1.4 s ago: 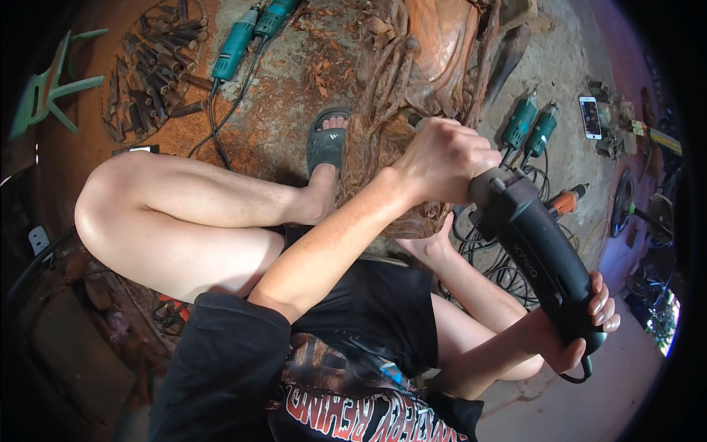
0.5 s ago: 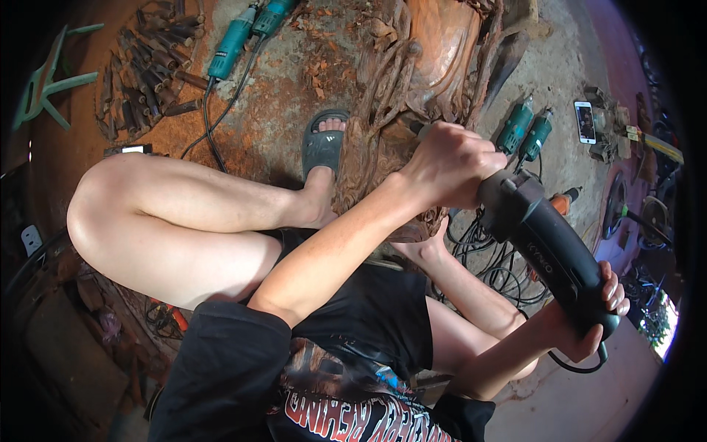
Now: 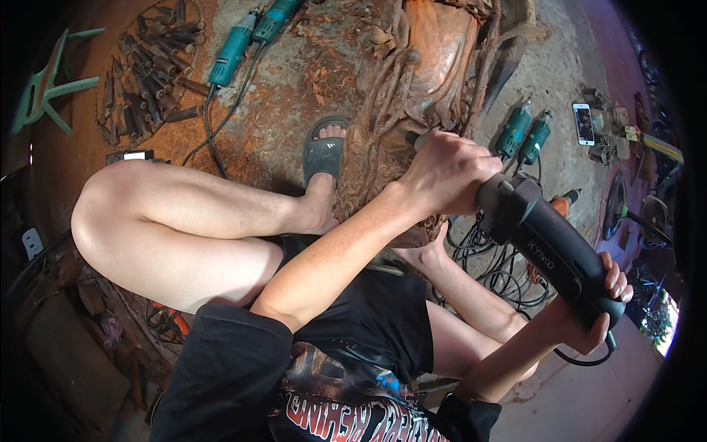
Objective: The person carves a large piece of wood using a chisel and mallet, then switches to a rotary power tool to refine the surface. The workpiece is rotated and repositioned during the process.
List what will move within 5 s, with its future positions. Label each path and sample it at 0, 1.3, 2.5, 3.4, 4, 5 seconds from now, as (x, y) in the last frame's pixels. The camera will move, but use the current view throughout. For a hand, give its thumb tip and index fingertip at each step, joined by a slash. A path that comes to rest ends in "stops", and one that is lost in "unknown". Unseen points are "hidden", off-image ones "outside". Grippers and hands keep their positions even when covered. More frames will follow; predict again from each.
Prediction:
black rotary grinder: (511, 207) (501, 221) (499, 207) (512, 199) (515, 201) (503, 184)
left hand: (483, 180)/(478, 177) (485, 194)/(481, 183) (474, 186)/(476, 171) (478, 180)/(477, 170) (483, 179)/(485, 166) (475, 169)/(466, 159)
right hand: (602, 324)/(619, 298) (560, 375)/(587, 361) (575, 352)/(602, 332) (624, 306)/(639, 271) (616, 347)/(637, 319) (635, 304)/(650, 263)

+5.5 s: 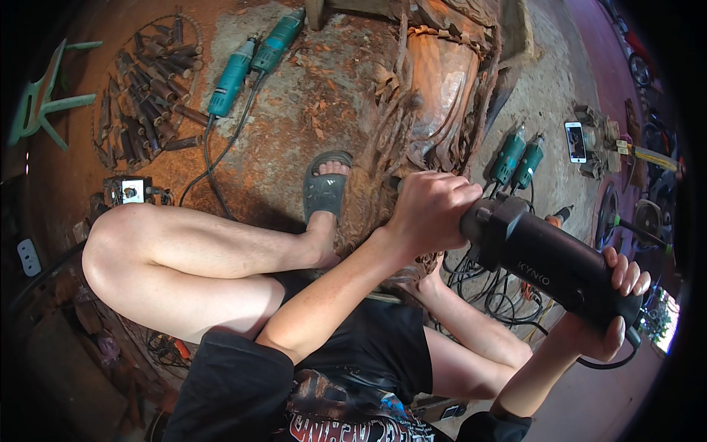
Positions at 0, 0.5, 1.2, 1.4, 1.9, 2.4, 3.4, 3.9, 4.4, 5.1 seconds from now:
black rotary grinder: (499, 230) (501, 254) (534, 288) (531, 300) (526, 309) (523, 307) (540, 308) (529, 299) (528, 301) (519, 311)
left hand: (469, 210)/(462, 206) (478, 236)/(470, 219) (497, 260)/(498, 257) (495, 267)/(495, 265) (496, 275)/(497, 274) (497, 273)/(497, 273) (511, 259)/(513, 257) (502, 256)/(502, 255) (501, 261)/(503, 258) (489, 280)/(498, 273)
right hand: (616, 330)/(633, 290) (605, 353)/(616, 330) (573, 383)/(598, 367) (559, 392)/(584, 377) (547, 394)/(571, 380) (546, 390)/(566, 376) (553, 396)/(562, 365) (534, 399)/(558, 354) (535, 387)/(556, 371) (538, 391)/(551, 379)

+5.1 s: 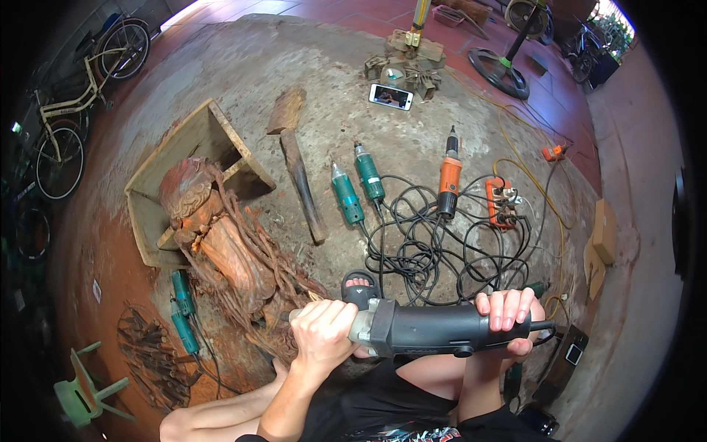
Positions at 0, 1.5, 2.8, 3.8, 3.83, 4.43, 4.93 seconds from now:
black rotary grinder: (382, 327) (388, 328) (379, 315) (357, 304) (357, 303) (330, 316) (343, 303)
left hand: (357, 323)/(351, 315) (372, 335)/(352, 321) (347, 310)/(340, 311) (336, 308)/(324, 304) (336, 308)/(325, 304) (331, 314)/(318, 307) (330, 306)/(320, 294)
right hand: (510, 348)/(523, 318) (511, 339)/(522, 310) (507, 333)/(520, 299) (483, 305)/(487, 265) (481, 303)/(485, 264) (447, 315)/(451, 272) (457, 323)/(469, 279)

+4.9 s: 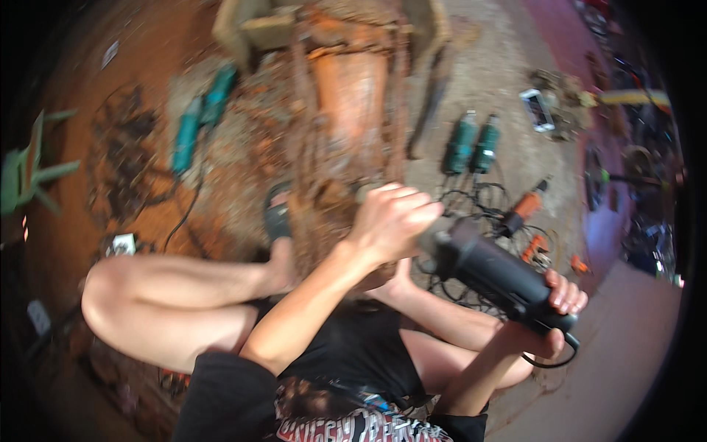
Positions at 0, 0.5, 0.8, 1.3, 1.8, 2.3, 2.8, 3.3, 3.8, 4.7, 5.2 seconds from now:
black rotary grinder: (457, 248) (456, 232) (457, 228) (458, 228) (458, 229) (457, 229) (454, 233) (457, 233) (448, 228) (452, 268) (451, 260)
left hand: (416, 233)/(425, 217) (421, 221)/(416, 212) (418, 220)/(416, 210) (416, 222)/(413, 212) (417, 225)/(414, 215) (417, 226)/(414, 215) (414, 228)/(413, 217) (418, 227)/(413, 217) (426, 211)/(410, 208) (425, 243)/(427, 232) (426, 241)/(421, 229)
right hand: (557, 338)/(571, 312) (581, 302)/(590, 270) (587, 290)/(595, 257) (594, 282)/(601, 244) (601, 283)/(607, 245) (602, 285)/(609, 247) (601, 289)/(609, 251) (602, 293)/(609, 255) (592, 312)/(607, 278) (552, 371)/(574, 343) (560, 367)/(580, 337)

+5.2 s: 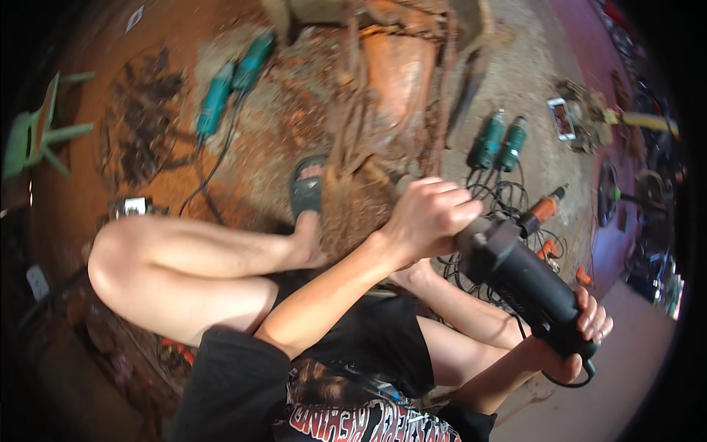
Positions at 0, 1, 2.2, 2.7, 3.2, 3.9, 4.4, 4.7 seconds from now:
black rotary grinder: (489, 250) (480, 222) (497, 242) (499, 243) (497, 238) (510, 308) (497, 261) (493, 248)
left hand: (465, 230)/(463, 217) (460, 206)/(451, 197) (469, 225)/(465, 217) (467, 225)/(463, 218) (465, 220)/(462, 215) (493, 273)/(493, 271) (470, 233)/(475, 226) (459, 225)/(466, 218)
right hand: (575, 366)/(594, 341) (596, 328)/(614, 295) (587, 346)/(601, 323) (597, 338)/(611, 310) (609, 328)/(621, 297) (563, 403)/(578, 388) (565, 359)/(577, 341) (568, 343)/(581, 321)

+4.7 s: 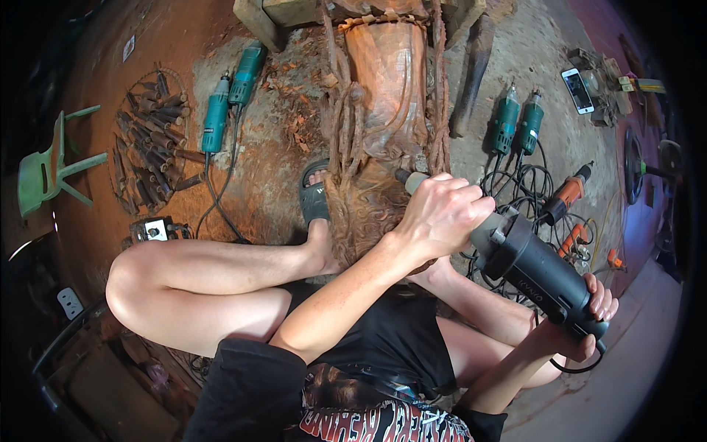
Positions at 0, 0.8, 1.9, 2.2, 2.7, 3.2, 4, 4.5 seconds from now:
black rotary grinder: (505, 244) (510, 239) (513, 236) (556, 302) (602, 262) (541, 204) (533, 245) (530, 235)
carved wooden statue: (384, 113) (384, 113) (384, 113) (384, 113) (384, 113) (384, 113) (337, 114) (356, 110)
left hand: (467, 221)/(472, 214) (470, 223)/(471, 214) (481, 219)/(476, 214) (541, 258)/(534, 257) (584, 225)/(588, 215) (541, 170)/(546, 172) outside outside
right hand: (589, 345)/(604, 320) (616, 320)/(626, 292) (624, 330)/(636, 291) (613, 396)/(631, 388) (637, 369)/(636, 351) (518, 268)/(548, 217) (509, 262)/(519, 250) (479, 282)/(491, 266)

